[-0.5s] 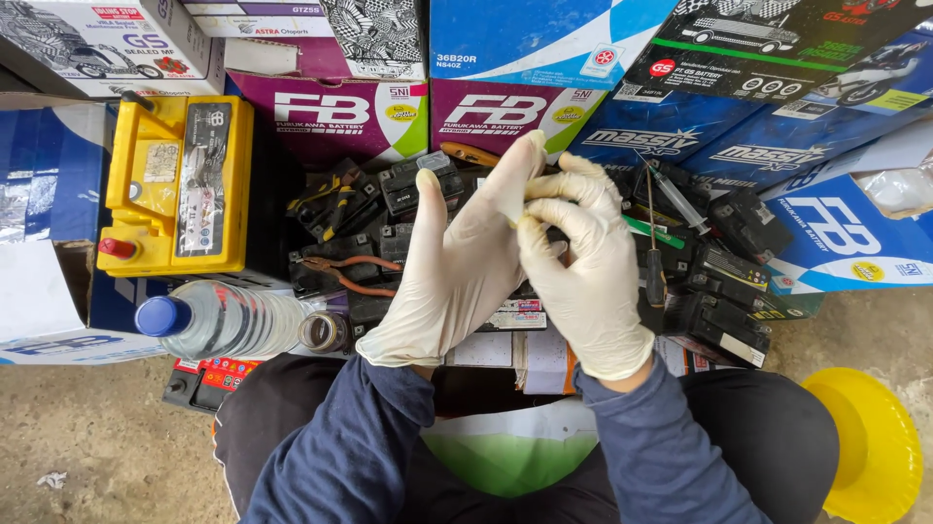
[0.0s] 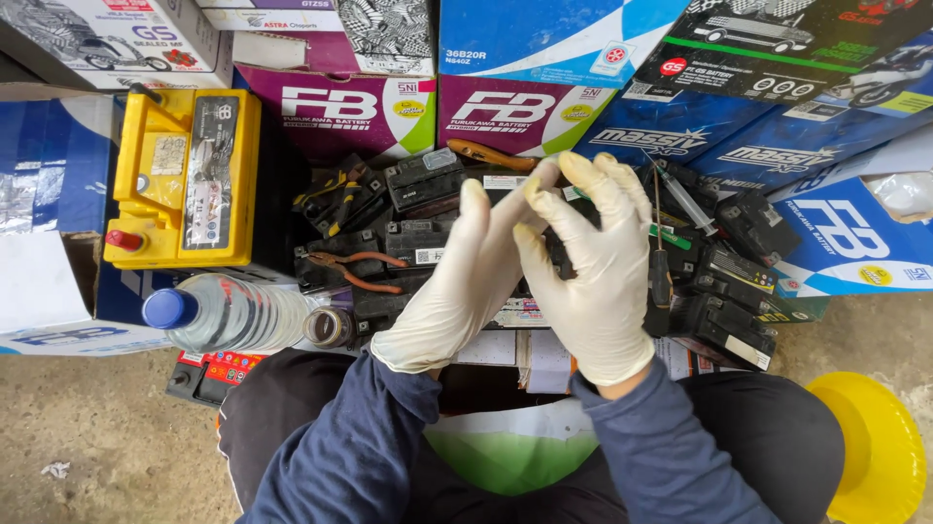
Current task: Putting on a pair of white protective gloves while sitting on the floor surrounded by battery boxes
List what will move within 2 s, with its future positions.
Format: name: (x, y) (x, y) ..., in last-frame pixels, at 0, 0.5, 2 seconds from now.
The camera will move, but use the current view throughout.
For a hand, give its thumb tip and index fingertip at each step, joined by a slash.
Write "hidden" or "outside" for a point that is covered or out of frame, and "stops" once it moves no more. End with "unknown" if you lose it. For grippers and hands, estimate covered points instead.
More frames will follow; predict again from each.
left hand: (501, 226)/(561, 170) (442, 169)/(588, 193) (457, 170)/(577, 179)
right hand: (528, 216)/(533, 193) (523, 241)/(521, 220) (483, 277)/(484, 216)

